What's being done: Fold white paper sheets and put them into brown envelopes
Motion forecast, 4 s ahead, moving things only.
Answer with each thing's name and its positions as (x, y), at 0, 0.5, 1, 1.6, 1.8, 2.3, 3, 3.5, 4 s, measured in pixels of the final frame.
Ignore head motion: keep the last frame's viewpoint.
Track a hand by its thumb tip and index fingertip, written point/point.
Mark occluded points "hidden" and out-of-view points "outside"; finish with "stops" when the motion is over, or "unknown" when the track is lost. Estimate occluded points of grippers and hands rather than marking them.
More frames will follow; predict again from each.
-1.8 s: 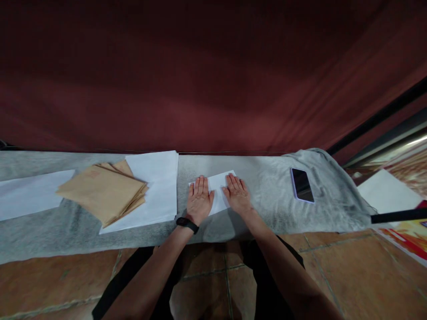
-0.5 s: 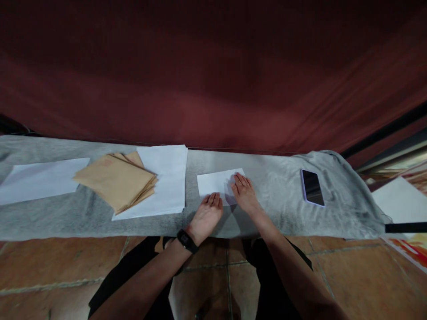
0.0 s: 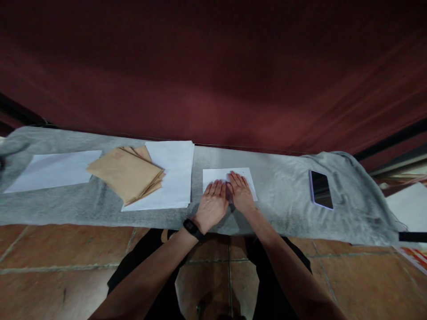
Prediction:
left hand: (225, 200)/(225, 187) (227, 190)/(226, 177) (223, 183)/(215, 170) (227, 191)/(229, 178) (229, 192)/(229, 179) (226, 193)/(222, 178) (229, 190)/(230, 177) (220, 184)/(216, 171) (220, 178)/(218, 168)
right hand: (229, 186)/(228, 175) (230, 182)/(232, 171) (242, 181)/(247, 171) (232, 186)/(231, 176) (234, 188)/(235, 176) (244, 188)/(247, 176) (233, 190)/(232, 179) (239, 190)/(243, 177) (227, 204)/(228, 188)

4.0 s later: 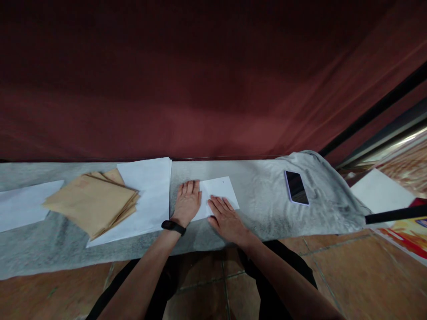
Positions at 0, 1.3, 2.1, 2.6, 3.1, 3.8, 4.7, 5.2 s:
folded white paper sheet: (210, 197) (204, 200) (208, 205) (209, 208) stops
left hand: (199, 192)/(198, 182) (188, 199)/(188, 201) (222, 198)/(228, 188) (182, 225)/(196, 212) (192, 230)/(203, 222) (191, 237)/(205, 223) (192, 222)/(208, 215) (205, 204)/(209, 192)
right hand: (210, 218)/(209, 201) (220, 216)/(207, 200) (222, 235)/(212, 223) (225, 229)/(214, 221) (230, 229)/(218, 220) (206, 201)/(202, 190) (227, 236)/(215, 218) (225, 237)/(213, 220)

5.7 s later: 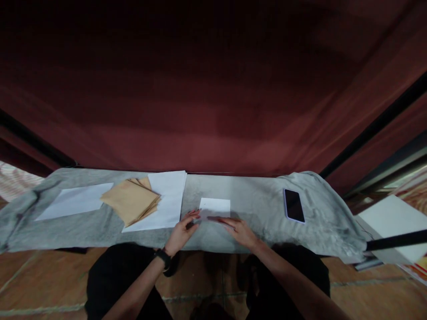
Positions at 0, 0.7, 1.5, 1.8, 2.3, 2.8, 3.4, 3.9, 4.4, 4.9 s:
folded white paper sheet: (214, 216) (222, 211) (218, 213) (217, 213) (217, 213) (216, 212) (218, 211) (216, 188) (221, 212) (219, 216)
left hand: (198, 225)/(201, 218) (211, 202)/(211, 199) (214, 223)/(212, 208) (213, 231)/(214, 216) (204, 231)/(218, 224) (223, 226)/(222, 213) (219, 234)/(221, 219) (193, 207)/(190, 195) (229, 212)/(232, 205) (197, 235)/(209, 221)
right hand: (224, 226)/(217, 221) (245, 211)/(246, 206) (230, 208)/(233, 198) (229, 211)/(230, 200) (224, 208)/(224, 199) (231, 210)/(233, 199) (237, 210)/(239, 207) (231, 205)/(225, 203) (226, 237)/(219, 224) (222, 237)/(214, 228)

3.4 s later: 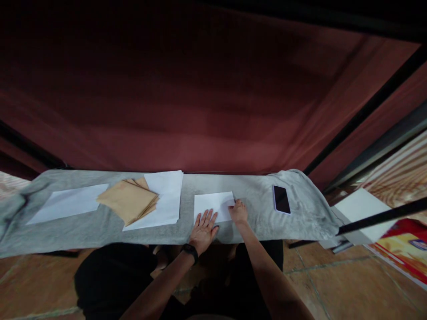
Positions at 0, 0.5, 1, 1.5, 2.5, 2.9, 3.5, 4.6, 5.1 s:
folded white paper sheet: (215, 208) (213, 186) (217, 208) (216, 212) (216, 204) stops
left hand: (216, 228)/(217, 215) (192, 205)/(188, 193) (224, 208)/(227, 202) (195, 230)/(207, 216) (204, 209)/(203, 203) (204, 210)/(201, 200) (203, 211)/(205, 203) (212, 212)/(211, 201) (219, 210)/(218, 199)
right hand: (232, 206)/(233, 203) (227, 201)/(221, 199) (222, 230)/(216, 220) (219, 231)/(212, 223) (230, 210)/(229, 207) (229, 210)/(230, 203) (215, 212)/(217, 201) (221, 213)/(223, 202) (224, 213)/(226, 203)

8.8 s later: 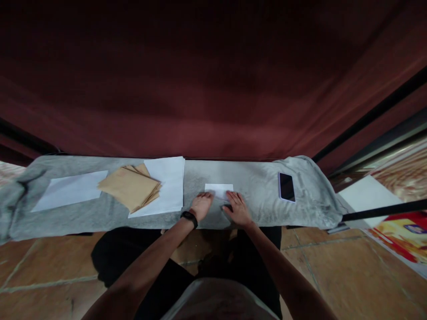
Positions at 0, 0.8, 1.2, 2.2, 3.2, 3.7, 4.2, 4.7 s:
left hand: (210, 200)/(216, 198) (208, 198)/(207, 187) (216, 205)/(218, 192) (225, 205)/(225, 193) (216, 200)/(212, 188) (223, 203)/(224, 193) (216, 202)/(215, 191) (215, 204)/(213, 191)
right hand: (227, 205)/(226, 195) (233, 192)/(233, 186) (219, 203)/(218, 193) (229, 206)/(231, 194) (224, 202)/(229, 191) (229, 202)/(232, 191) (223, 202)/(224, 192) (229, 203)/(232, 191)

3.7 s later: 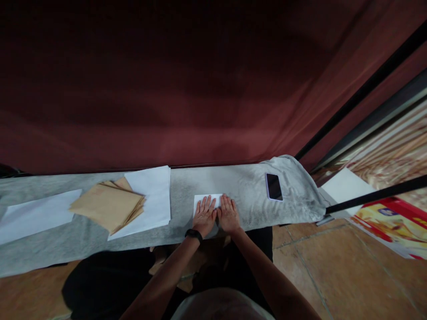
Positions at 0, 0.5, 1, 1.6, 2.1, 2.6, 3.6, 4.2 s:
left hand: (213, 211)/(214, 200) (206, 211)/(204, 199) (205, 213)/(201, 200) (217, 226)/(218, 211) (214, 210)/(216, 198) (208, 208)/(210, 196) (203, 207)/(209, 205) (210, 209)/(213, 197)

